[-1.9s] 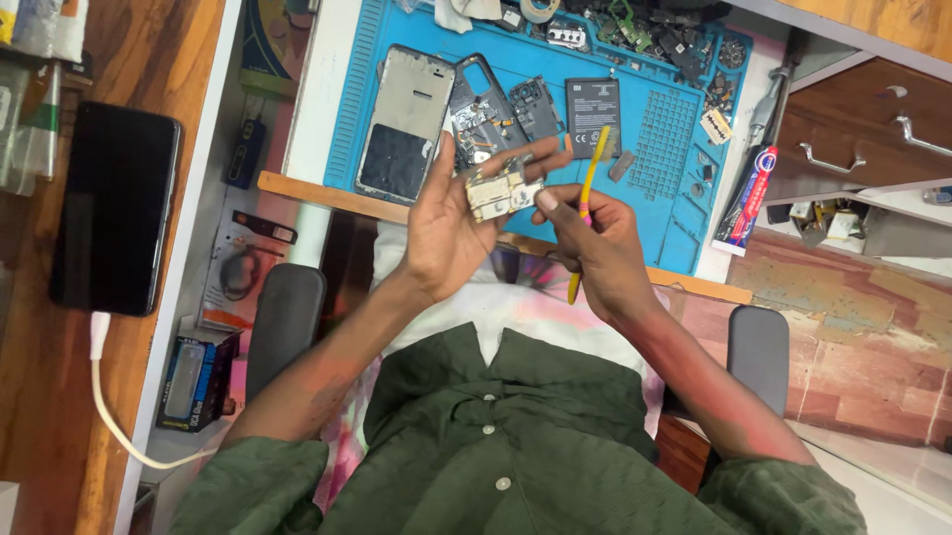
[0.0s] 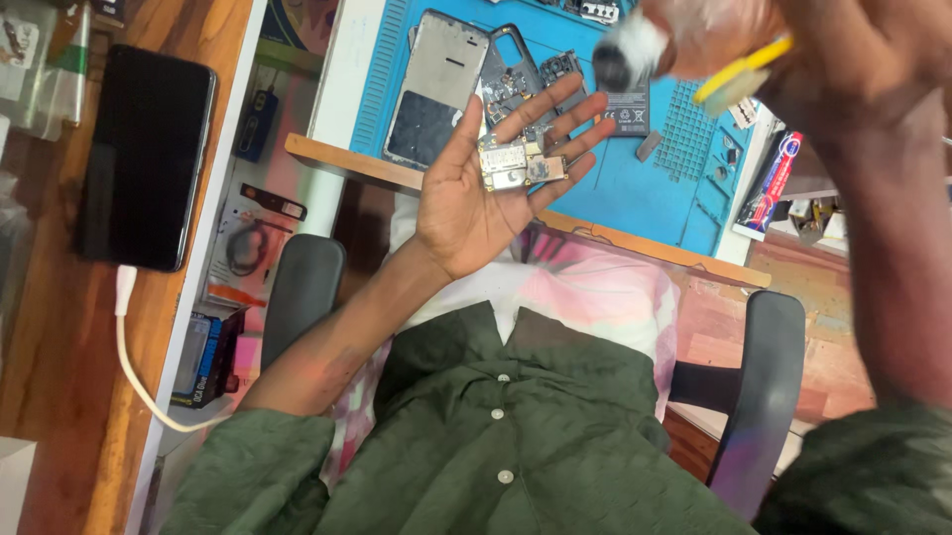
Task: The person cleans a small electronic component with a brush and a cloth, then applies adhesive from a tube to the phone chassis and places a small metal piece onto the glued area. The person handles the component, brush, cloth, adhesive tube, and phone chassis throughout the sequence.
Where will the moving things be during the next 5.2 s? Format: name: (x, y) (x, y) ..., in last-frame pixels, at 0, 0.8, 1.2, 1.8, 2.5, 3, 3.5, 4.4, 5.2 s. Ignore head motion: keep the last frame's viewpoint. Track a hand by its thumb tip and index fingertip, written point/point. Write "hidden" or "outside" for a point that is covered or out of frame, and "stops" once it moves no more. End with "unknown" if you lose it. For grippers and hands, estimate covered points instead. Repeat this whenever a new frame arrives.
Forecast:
yellow and pink toothbrush: hidden (722, 128) (722, 129) (710, 133) (697, 123) (693, 125) (699, 114) (716, 117) (685, 116)
clear plastic bottle: hidden (678, 83) (676, 84) (665, 84) (652, 74) (647, 73) (651, 64) (681, 60) hidden

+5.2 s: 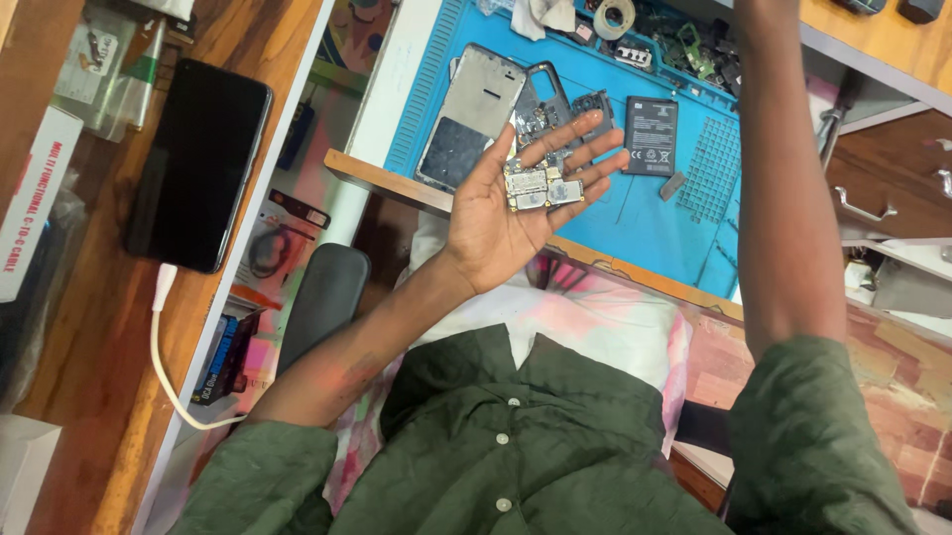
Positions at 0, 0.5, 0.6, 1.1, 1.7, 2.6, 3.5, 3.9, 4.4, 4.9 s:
small phone circuit board: (540, 186) (534, 176) (529, 178) (531, 180) (511, 183) (516, 177) (516, 178) (515, 186) (520, 185) (527, 185)
yellow and pink toothbrush: (711, 158) (697, 155) (694, 155) (610, 228) (535, 227) (531, 226) (531, 225) (549, 209) (528, 208) (509, 221)
left hand: (505, 118)/(595, 118) (495, 118)/(587, 113) (495, 122)/(578, 118) (494, 126)/(555, 142) (493, 149)/(510, 162) (493, 143)/(510, 158) (491, 142)/(510, 157) (494, 143)/(519, 160) (476, 121)/(569, 122) (497, 123)/(575, 121)

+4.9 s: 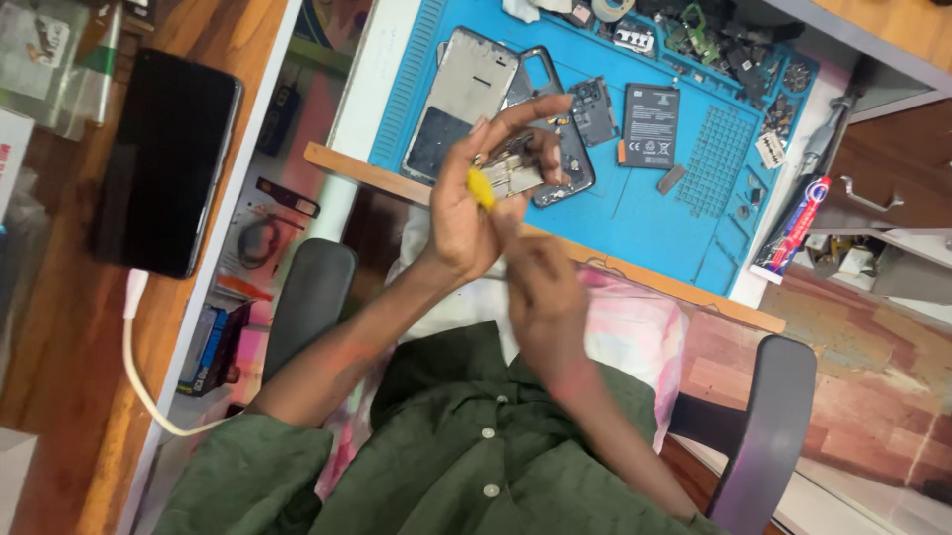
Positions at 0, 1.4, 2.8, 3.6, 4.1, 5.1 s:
small phone circuit board: (510, 175) (504, 157) (478, 109) (521, 114) (515, 120) (524, 128)
yellow and pink toothbrush: (494, 213) (544, 180) (576, 202) (503, 152) (538, 135) (538, 134)
left hand: (477, 110)/(561, 108) (451, 92)/(552, 84) (443, 70)/(485, 80) (506, 66)/(567, 53) (499, 51)/(569, 57) (503, 49)/(588, 63)
right hand: (525, 254)/(518, 241) (533, 247)/(525, 231) (576, 208)/(548, 201) (540, 208)/(532, 151) (552, 201)/(544, 156) (544, 202)/(543, 147)

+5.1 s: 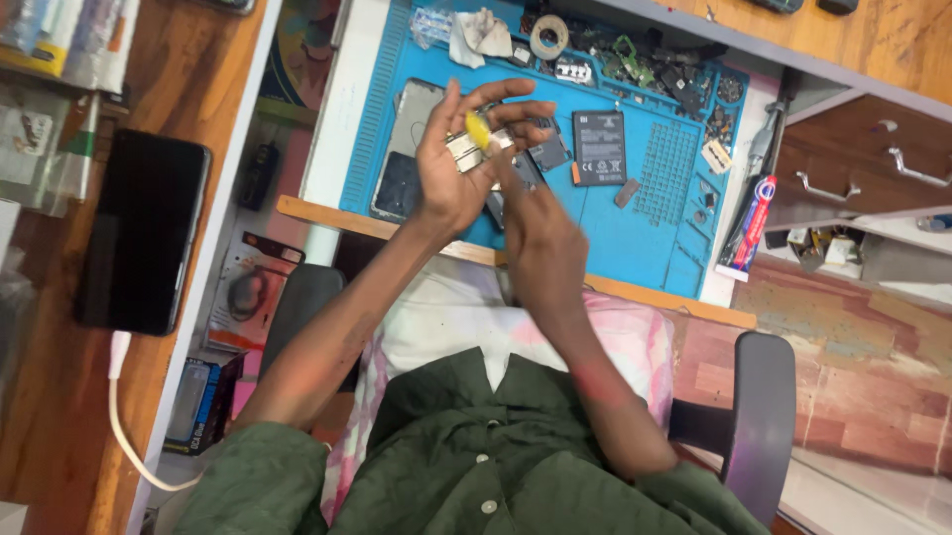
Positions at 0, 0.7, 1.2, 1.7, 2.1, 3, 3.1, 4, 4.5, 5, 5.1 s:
small phone circuit board: (476, 147) (478, 146) (473, 143) (468, 144) (456, 142) (468, 150) (457, 147) (461, 147) (465, 140) (469, 142) (476, 150)
yellow and pink toothbrush: (489, 152) (481, 155) (494, 129) (499, 137) (464, 155) (450, 173) (471, 145) (488, 146) (485, 160) (466, 181) (514, 145)
left hand: (446, 81)/(525, 84) (450, 82)/(527, 78) (453, 84)/(523, 75) (426, 77)/(511, 56) (396, 70)/(510, 55) (411, 72)/(525, 89) (403, 74)/(509, 86) (402, 71)/(509, 78) (443, 81)/(457, 106) (449, 81)/(463, 111) (455, 87)/(481, 112)
right hand: (505, 212)/(494, 162) (501, 216)/(493, 164) (504, 208)/(499, 159) (502, 213)/(498, 168) (482, 222)/(477, 169) (484, 218)/(465, 172) (492, 214)/(479, 168) (509, 219)/(490, 181) (509, 223)/(492, 175) (507, 220)/(495, 177) (514, 210)/(507, 163)

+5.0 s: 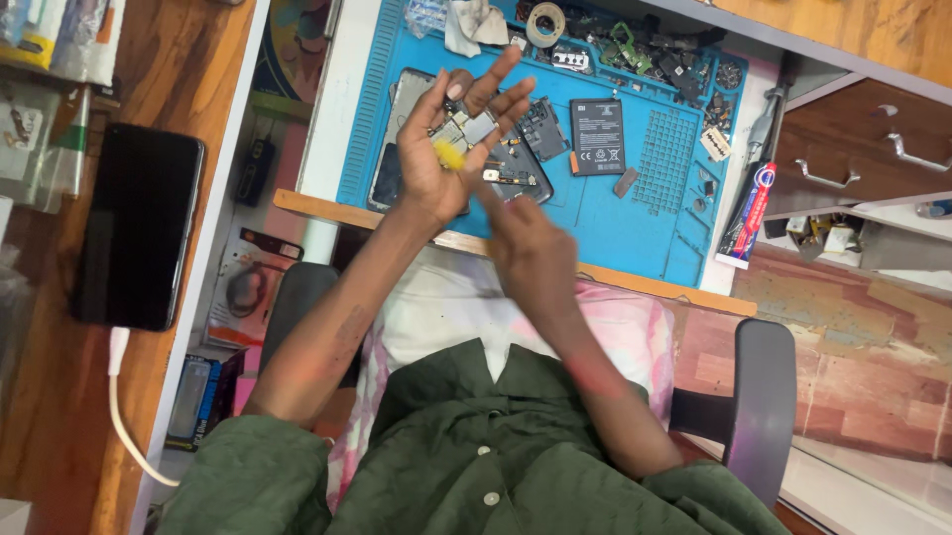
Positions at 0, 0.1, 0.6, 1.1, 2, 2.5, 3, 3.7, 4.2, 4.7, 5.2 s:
small phone circuit board: (466, 131) (472, 139) (490, 144) (446, 130) (439, 122) (437, 125) (433, 139) (430, 136) (456, 138) (436, 139) (434, 145)
yellow and pink toothbrush: (463, 169) (511, 132) (497, 165) (682, 194) (633, 204) stops
crumpled white cloth: (474, 25) (474, 25) (474, 25) (474, 25) (546, 20) (486, 97) (452, 98) (470, 109) (439, 131) (443, 147) (429, 158)
left hand: (444, 68)/(458, 99) (450, 74)/(477, 99) (472, 78)/(535, 77) (400, 62)/(477, 44) (390, 52)/(471, 27) (402, 53)/(477, 34) (415, 61)/(490, 47) (415, 68)/(472, 33) (379, 66)/(488, 41) (369, 70)/(495, 51) (351, 65)/(497, 53)
right hand: (505, 210)/(492, 166) (513, 199)/(504, 151) (511, 214)/(499, 160) (661, 193)/(670, 175) (562, 47)/(560, 20) (516, 112)/(515, 112) (442, 194)/(444, 112) (393, 224)/(456, 120) (391, 250)/(423, 140) (452, 191)/(423, 156) (436, 175)/(421, 160)

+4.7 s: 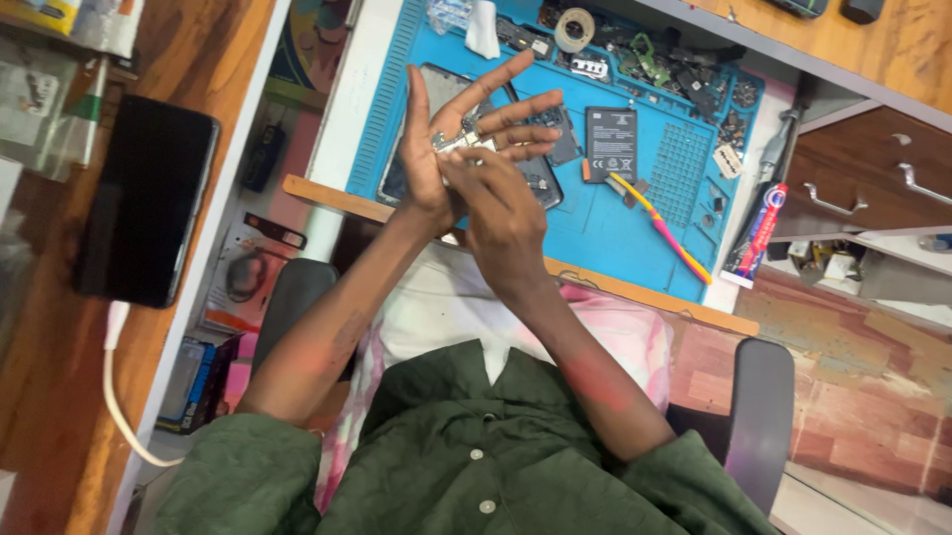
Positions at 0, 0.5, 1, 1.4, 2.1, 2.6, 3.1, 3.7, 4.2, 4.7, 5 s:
small phone circuit board: (463, 143) (460, 149) (465, 148) (473, 143) (485, 133) (469, 143) (454, 151) (459, 150) (451, 161) (455, 166) (467, 128)
crumpled white cloth: (466, 150) (450, 161) (479, 122) (504, 131) (458, 158) (461, 118) (454, 114) (478, 120) (464, 133) (463, 133) (445, 148)
left hand: (402, 68)/(529, 58) (383, 62)/(531, 60) (429, 61)/(537, 69) (449, 74)/(533, 65) (436, 59)/(541, 63) (423, 58)/(523, 51) (404, 65)/(513, 57) (450, 81)/(522, 65) (448, 97)/(517, 61) (446, 98)/(516, 60) (429, 85)/(500, 53)
right hand: (473, 196)/(448, 159) (460, 179)/(447, 163) (495, 154)/(484, 132) (521, 130)/(522, 119) (482, 171)/(479, 156) (445, 192)/(440, 121) (452, 198)/(474, 112) (449, 200)/(478, 120) (423, 207)/(465, 120) (445, 199)/(485, 127) (436, 232)/(441, 162)

